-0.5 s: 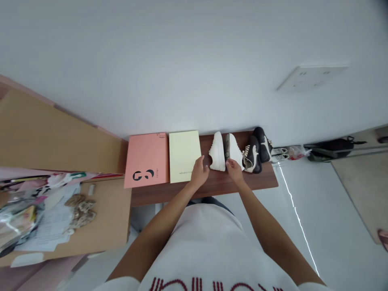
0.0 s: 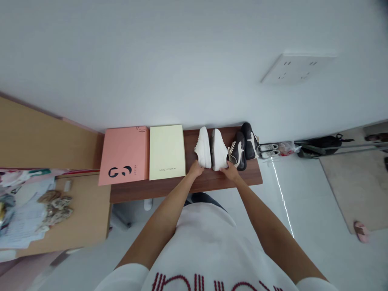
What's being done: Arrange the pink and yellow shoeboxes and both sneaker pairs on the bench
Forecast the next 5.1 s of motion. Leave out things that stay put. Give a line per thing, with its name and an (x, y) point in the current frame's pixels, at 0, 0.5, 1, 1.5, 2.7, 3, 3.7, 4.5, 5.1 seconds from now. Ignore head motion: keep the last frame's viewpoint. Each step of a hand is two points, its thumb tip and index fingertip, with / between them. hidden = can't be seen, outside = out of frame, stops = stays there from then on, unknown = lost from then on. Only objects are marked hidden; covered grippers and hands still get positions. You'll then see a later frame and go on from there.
white sneaker: (203, 148) (202, 148) (196, 146) stops
white sneaker: (219, 150) (218, 149) (212, 144) (210, 144) stops
black sneaker with white laces: (238, 150) (238, 150) (238, 150) (238, 150) (238, 150) (238, 150) (237, 150) (231, 144) (228, 141)
left hand: (204, 169)/(203, 164) (204, 167)/(200, 161) (202, 165)/(202, 163) (201, 165)/(201, 164) (200, 165)/(198, 162) (212, 162)/(211, 158) (239, 172)/(235, 167) (238, 165)/(235, 161) (231, 157)/(232, 157)
right hand: (220, 169)/(223, 163) (219, 168)/(221, 165) (214, 166)/(215, 164) (211, 163)/(212, 161) (207, 163)/(209, 162) (219, 158)/(218, 155) (249, 160)/(253, 154) (245, 163)/(245, 159) (245, 159)/(244, 157)

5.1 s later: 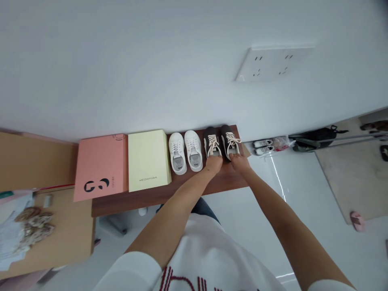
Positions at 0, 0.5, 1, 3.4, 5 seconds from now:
pink shoebox: (101, 166) (101, 166) (101, 166) (87, 184) (94, 176)
pale yellow shoebox: (149, 160) (149, 160) (149, 160) (149, 160) (140, 170)
black sneaker with white laces: (213, 145) (212, 146) (212, 145) (190, 154) (190, 154)
black sneaker with white laces: (230, 142) (227, 143) (226, 144) (201, 154) (201, 154)
left hand: (217, 162)/(218, 161) (217, 162)/(218, 161) (218, 161)/(218, 161) (60, 178)/(65, 170) (133, 178)/(130, 173)
right hand: (232, 162)/(231, 160) (231, 160)/(229, 159) (229, 161)/(228, 160) (81, 177)/(104, 163) (142, 206)/(149, 194)

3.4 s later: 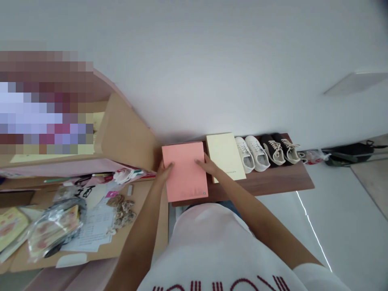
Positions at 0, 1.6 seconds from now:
left hand: (173, 162)/(169, 158) (222, 167)/(209, 166)
right hand: (195, 161)/(199, 153) (242, 188)/(241, 180)

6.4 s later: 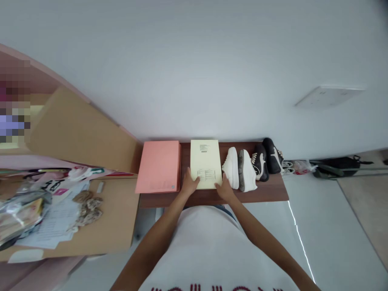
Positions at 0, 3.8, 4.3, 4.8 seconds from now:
left hand: (198, 178)/(193, 168) (137, 174)/(147, 171) (153, 174)/(157, 180) (139, 179)/(142, 174)

